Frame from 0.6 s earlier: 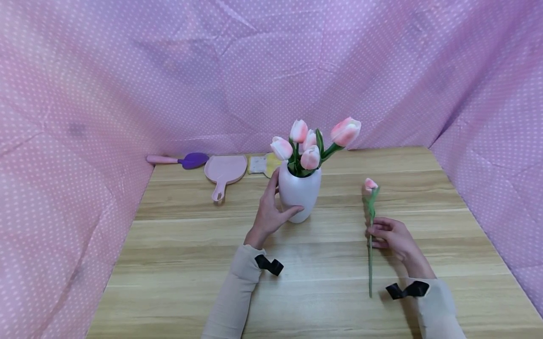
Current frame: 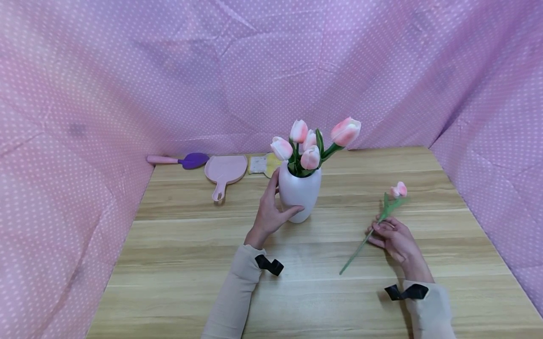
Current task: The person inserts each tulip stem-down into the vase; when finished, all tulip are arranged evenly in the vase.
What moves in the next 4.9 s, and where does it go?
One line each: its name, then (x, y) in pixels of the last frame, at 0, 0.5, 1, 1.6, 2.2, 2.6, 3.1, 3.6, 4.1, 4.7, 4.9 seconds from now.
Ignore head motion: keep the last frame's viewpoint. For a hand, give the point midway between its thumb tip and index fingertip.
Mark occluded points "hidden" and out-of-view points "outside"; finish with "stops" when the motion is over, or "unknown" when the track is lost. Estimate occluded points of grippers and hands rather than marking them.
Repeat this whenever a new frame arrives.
pink tulip with green stem: (379, 219) (384, 220) (394, 218) (399, 215) (407, 205) (410, 196) (404, 182) (405, 169) (404, 158) (410, 154) (406, 152)
right hand: (377, 224) (380, 221) (388, 218) (396, 215) (403, 206) (406, 195) (399, 178) (394, 166) (386, 156) (391, 152) (386, 152)

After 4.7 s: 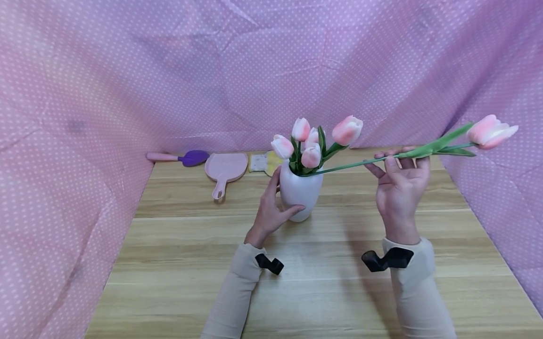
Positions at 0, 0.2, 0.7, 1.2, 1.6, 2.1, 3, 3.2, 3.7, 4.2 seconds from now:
pink tulip with green stem: (414, 153) (410, 152) (389, 152) (367, 157) (363, 160) (357, 160) (322, 168) (313, 169) (300, 166) (302, 170)
right hand: (395, 152) (389, 152) (364, 155) (341, 160) (352, 156) (359, 154) (324, 168) (316, 176) (300, 177) unknown

